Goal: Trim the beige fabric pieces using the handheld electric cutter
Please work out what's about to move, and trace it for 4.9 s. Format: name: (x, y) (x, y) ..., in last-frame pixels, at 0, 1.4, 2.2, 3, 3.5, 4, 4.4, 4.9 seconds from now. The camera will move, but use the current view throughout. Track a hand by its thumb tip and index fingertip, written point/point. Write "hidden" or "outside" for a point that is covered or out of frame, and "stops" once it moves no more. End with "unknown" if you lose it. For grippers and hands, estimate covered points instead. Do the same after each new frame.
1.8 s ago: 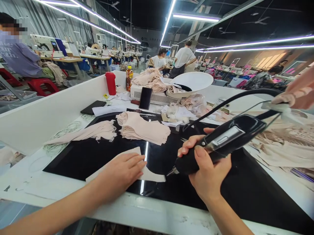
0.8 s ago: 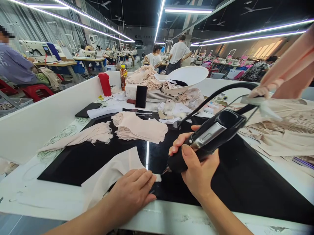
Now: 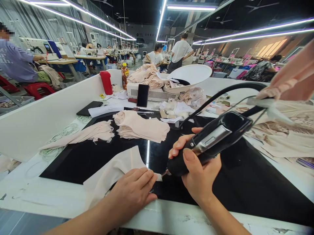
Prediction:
black handheld electric cutter: (210, 142) (208, 141) (213, 146) (213, 143) (197, 134) (216, 142) stops
left hand: (160, 197)/(157, 176) (158, 196)/(156, 177) (147, 182)/(154, 176) (145, 176)/(152, 176) (147, 176)/(154, 175) (144, 174)/(153, 175) stops
right hand: (182, 147)/(194, 132) (178, 144)/(192, 131) (182, 149)/(196, 135) (183, 146)/(196, 133) (171, 138)/(186, 126) (184, 145)/(198, 132) stops

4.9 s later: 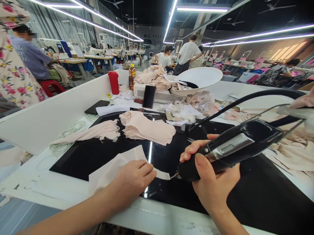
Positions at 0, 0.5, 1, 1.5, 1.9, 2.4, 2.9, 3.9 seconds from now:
black handheld electric cutter: (229, 149) (204, 138) (208, 138) (210, 140) (207, 145) (217, 147) (210, 142) (207, 132)
curved beige fabric piece: (121, 167) (122, 167) (121, 168) (121, 167) (121, 168) (120, 167) (127, 166) (137, 181)
left hand: (149, 174)/(155, 176) (152, 175)/(155, 176) (151, 176)/(154, 176) (149, 175)/(154, 176) (150, 176)/(155, 175) (148, 176)/(153, 176) (144, 170)/(149, 169) (155, 172)/(164, 156)
right hand: (193, 150)/(209, 138) (177, 139)/(193, 128) (179, 138)/(195, 130) (183, 140)/(198, 132) (177, 145)/(193, 134) (188, 147)/(202, 136) (186, 142)/(198, 134) (185, 131)/(196, 128)

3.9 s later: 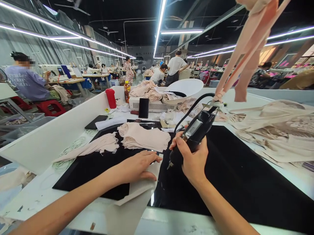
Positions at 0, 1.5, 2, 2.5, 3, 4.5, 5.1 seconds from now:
black handheld electric cutter: (192, 136) (171, 132) (176, 130) (173, 130) (173, 133) (173, 141) (176, 141)
curved beige fabric piece: (138, 191) (135, 190) (134, 189) (134, 189) (133, 190) (132, 194) (132, 193)
left hand: (155, 180)/(161, 163) (150, 184)/(154, 167) (149, 184)/(153, 168) (149, 184)/(152, 169) (148, 184)/(154, 169) (147, 183)/(160, 163) (148, 184)/(155, 168)
right hand: (174, 136)/(184, 133) (155, 136)/(164, 132) (159, 133)/(169, 128) (158, 134)/(167, 128) (157, 138)/(166, 134) (156, 146)/(164, 140) (158, 143)/(168, 138)

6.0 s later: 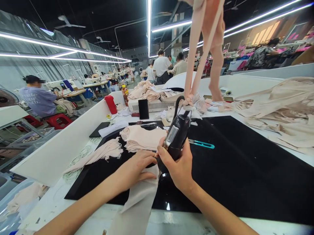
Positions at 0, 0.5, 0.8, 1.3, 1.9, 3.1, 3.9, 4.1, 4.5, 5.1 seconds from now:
black handheld electric cutter: (174, 140) (182, 141) (183, 141) (184, 139) (191, 142) (157, 127) (161, 130) (167, 127) (167, 130) (167, 131)
curved beige fabric piece: (142, 197) (148, 193) (137, 197) (138, 199) (143, 198) (148, 192) (144, 191) (143, 191) (144, 194) (143, 195)
left hand: (155, 176)/(159, 166) (152, 186)/(154, 188) (149, 189)/(154, 190) (142, 177)/(149, 175) (148, 175)/(151, 172) (147, 175)/(152, 170) (147, 174)/(151, 169) (147, 174)/(151, 169) (151, 180)/(154, 177) (149, 179)/(154, 176)
right hand: (157, 145)/(167, 137) (163, 146)/(173, 139) (164, 144)/(174, 139) (165, 145)/(175, 134) (170, 148)/(180, 136) (144, 132)/(153, 127) (147, 134)/(155, 128) (151, 134)/(160, 127) (149, 136)/(159, 130) (150, 137)/(160, 129)

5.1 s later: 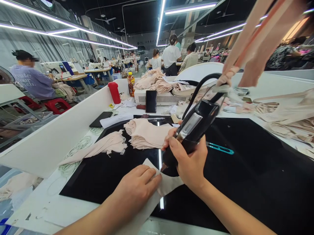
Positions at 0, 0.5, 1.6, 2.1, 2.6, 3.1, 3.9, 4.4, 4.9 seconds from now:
black handheld electric cutter: (190, 132) (201, 133) (241, 143) (221, 141) (212, 140) (202, 137) (234, 130) (257, 124) (257, 124)
curved beige fabric piece: (148, 199) (149, 199) (137, 188) (137, 188) (137, 189) (137, 188) (139, 204) (145, 197) (165, 177)
left hand: (155, 181)/(161, 177) (155, 181)/(161, 177) (168, 191)/(176, 186) (168, 192)/(175, 184) (168, 193)/(175, 182) (170, 192)/(176, 182) (156, 166)/(161, 167) (164, 159)/(162, 162) (156, 140)/(153, 136)
right hand: (166, 136)/(179, 127) (174, 137)/(187, 129) (194, 147)/(210, 141) (185, 145)/(200, 137) (181, 143)/(195, 135) (176, 140)/(189, 130) (203, 135)/(219, 122) (181, 178)/(181, 185) (157, 157)/(152, 156)

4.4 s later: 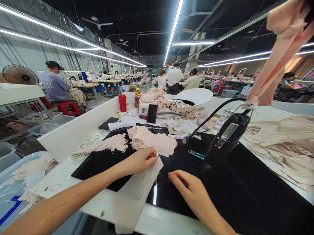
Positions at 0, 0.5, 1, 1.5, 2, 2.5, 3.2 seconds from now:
curved beige fabric piece: (138, 187) (157, 171) (158, 149) (152, 142) (151, 141) (155, 142) (151, 139)
left hand: (157, 160)/(156, 162) (152, 141)/(151, 140) (143, 127)/(143, 126) (143, 121)/(142, 121) (140, 124)/(139, 121) (144, 137)/(146, 131) (116, 136)/(114, 132)
right hand: (168, 174)/(169, 182) (151, 154)/(148, 156) (160, 144)/(158, 146) (166, 138)/(163, 137) (160, 141)/(159, 137) (172, 138)/(167, 135) (160, 148)/(154, 148)

